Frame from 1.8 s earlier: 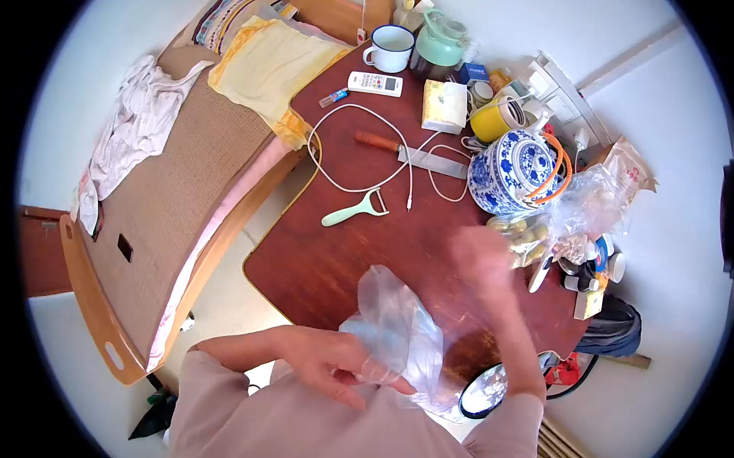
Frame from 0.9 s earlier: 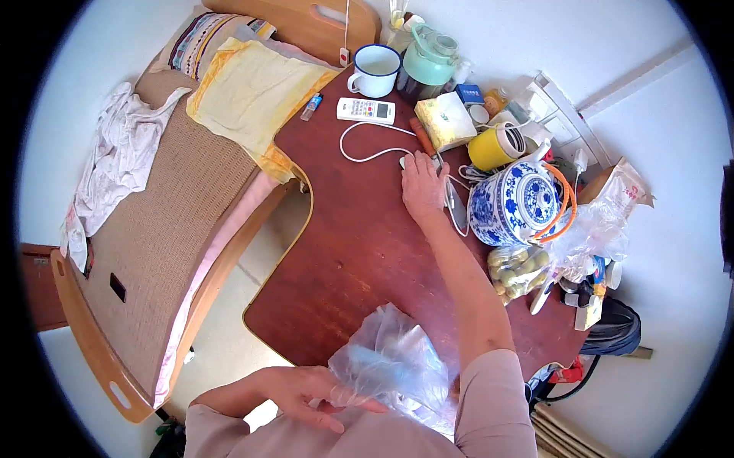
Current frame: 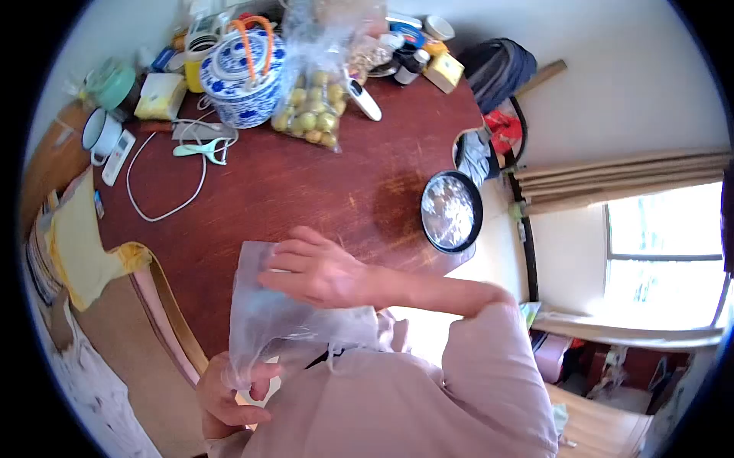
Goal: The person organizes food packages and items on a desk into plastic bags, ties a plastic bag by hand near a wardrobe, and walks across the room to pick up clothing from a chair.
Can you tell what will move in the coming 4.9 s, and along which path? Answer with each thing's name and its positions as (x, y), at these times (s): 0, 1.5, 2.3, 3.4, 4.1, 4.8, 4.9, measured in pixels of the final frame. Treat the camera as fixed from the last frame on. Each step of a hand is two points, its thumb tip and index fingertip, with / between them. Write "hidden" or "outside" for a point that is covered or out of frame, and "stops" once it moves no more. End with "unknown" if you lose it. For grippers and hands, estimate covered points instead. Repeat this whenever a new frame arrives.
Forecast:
translucent plastic bag with packets inside: (287, 315) (374, 241) (321, 205) (344, 200) (357, 204) (344, 214) (346, 233)
yellow tissue pack: (444, 72) (451, 71) (448, 21) (413, 22) stops
white handheld thermometer: (364, 98) (364, 98) (364, 98) (364, 98) (358, 97) (378, 34) (378, 34)
left hand: (273, 420)/(274, 371) (340, 332)/(251, 276) (292, 257)/(225, 213) (327, 258)/(254, 198) (339, 278)/(270, 206) (315, 320)/(245, 243) (290, 320)/(223, 254)
right hand: (291, 286)/(272, 276) (449, 60)/(472, 58) (440, 32)/(456, 15) (401, 55)/(410, 43) (365, 108)/(369, 90) (393, 35)/(385, 39) (423, 40)/(414, 44)

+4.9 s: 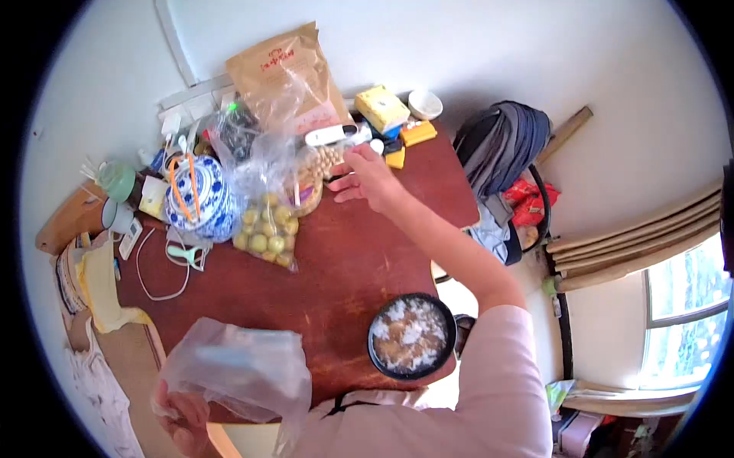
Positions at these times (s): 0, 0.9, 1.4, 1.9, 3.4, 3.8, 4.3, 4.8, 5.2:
translucent plastic bag with packets inside: (241, 369) outside outside outside outside outside outside outside outside
left hand: (169, 414)/(151, 363) outside outside unknown
right hand: (353, 147)/(351, 150) outside outside outside outside outside outside outside outside

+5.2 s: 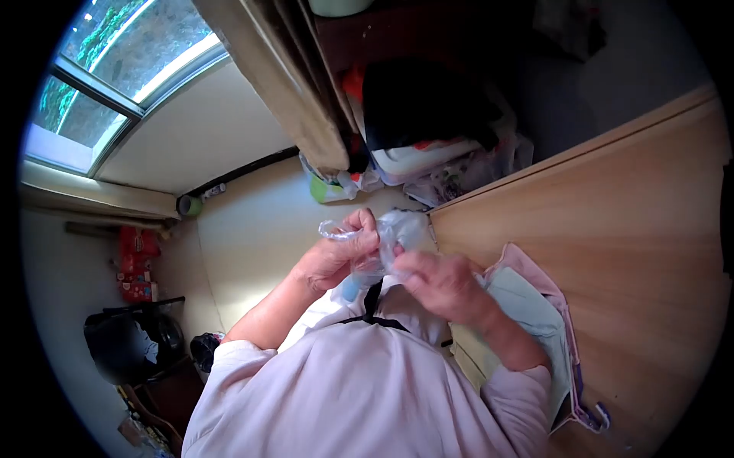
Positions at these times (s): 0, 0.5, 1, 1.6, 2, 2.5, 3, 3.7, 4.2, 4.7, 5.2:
translucent plastic bag with packets inside: (388, 246) (378, 210) (332, 195) (385, 136) (401, 144) (371, 123) (393, 109) (392, 103) (382, 94) (400, 106) (410, 122)
left hand: (382, 240)/(373, 239) (375, 217)/(380, 190) (336, 189)/(350, 177) (359, 115)/(371, 121) (387, 127)/(392, 115) (374, 110)/(361, 94) (378, 125)/(379, 107) (367, 119)/(368, 105) (364, 84)/(352, 82) (357, 84)/(345, 104) (402, 132)/(418, 126)
right hand: (402, 273)/(401, 264) (407, 172)/(400, 156) (351, 190)/(360, 189) (420, 138)/(422, 121) (437, 130)/(444, 128) (385, 164)/(379, 152) (411, 85)/(414, 103) (435, 97)/(429, 109) (449, 85)/(448, 95) (486, 99)/(480, 106) (409, 110)/(405, 121)

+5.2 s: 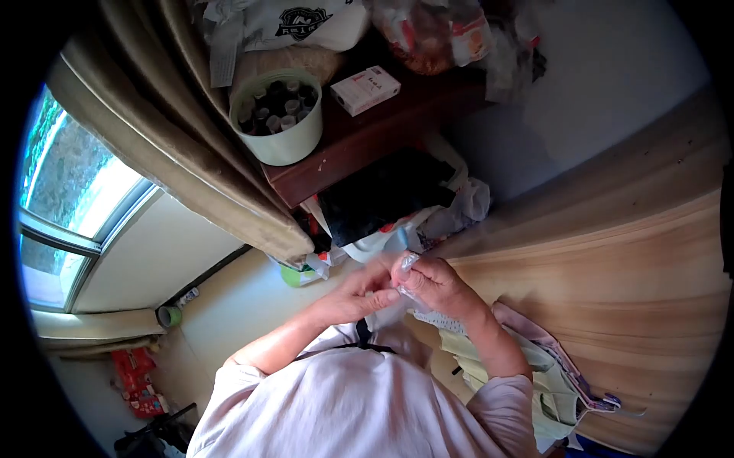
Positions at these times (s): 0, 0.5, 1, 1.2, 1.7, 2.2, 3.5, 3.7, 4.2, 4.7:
translucent plastic bag with packets inside: (401, 281) (391, 283) (393, 319) (387, 281) (396, 279) (382, 314) (412, 252) (521, 98) hidden hidden
left hand: (399, 296)/(406, 274) (398, 277)/(393, 284) (388, 282)/(392, 274) (393, 268)/(390, 284) (393, 290)/(394, 290) (375, 292)/(382, 284) (389, 300)/(394, 282) (321, 278)/(316, 260) (269, 304)/(265, 294) (288, 378)/(284, 371)
right hand: (400, 275)/(397, 281) (404, 244)/(397, 232) (367, 274)/(355, 249) (408, 258)/(408, 245) (423, 272)/(419, 264) (388, 284)/(379, 274) (432, 253)/(443, 217) (550, 105)/(578, 83) outside (223, 409)/(239, 415)

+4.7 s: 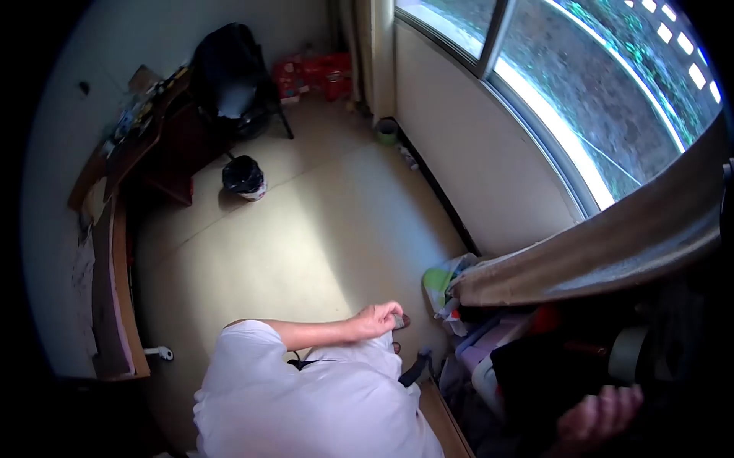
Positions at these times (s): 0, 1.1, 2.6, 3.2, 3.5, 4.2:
navy blue garment: (233, 57) (233, 57) (233, 57) (226, 63) (233, 54) (208, 14)
left hand: (395, 320)/(399, 313) (242, 198)/(248, 196) (207, 129)/(210, 133) (215, 108)/(218, 111) (217, 112)/(219, 114) (191, 46)/(197, 52)
right hand: (615, 444)/(601, 446) (253, 178)/(258, 181) (229, 29)/(231, 31) (237, 31)/(236, 32) (236, 27)/(235, 25) (194, 1)/(195, 4)

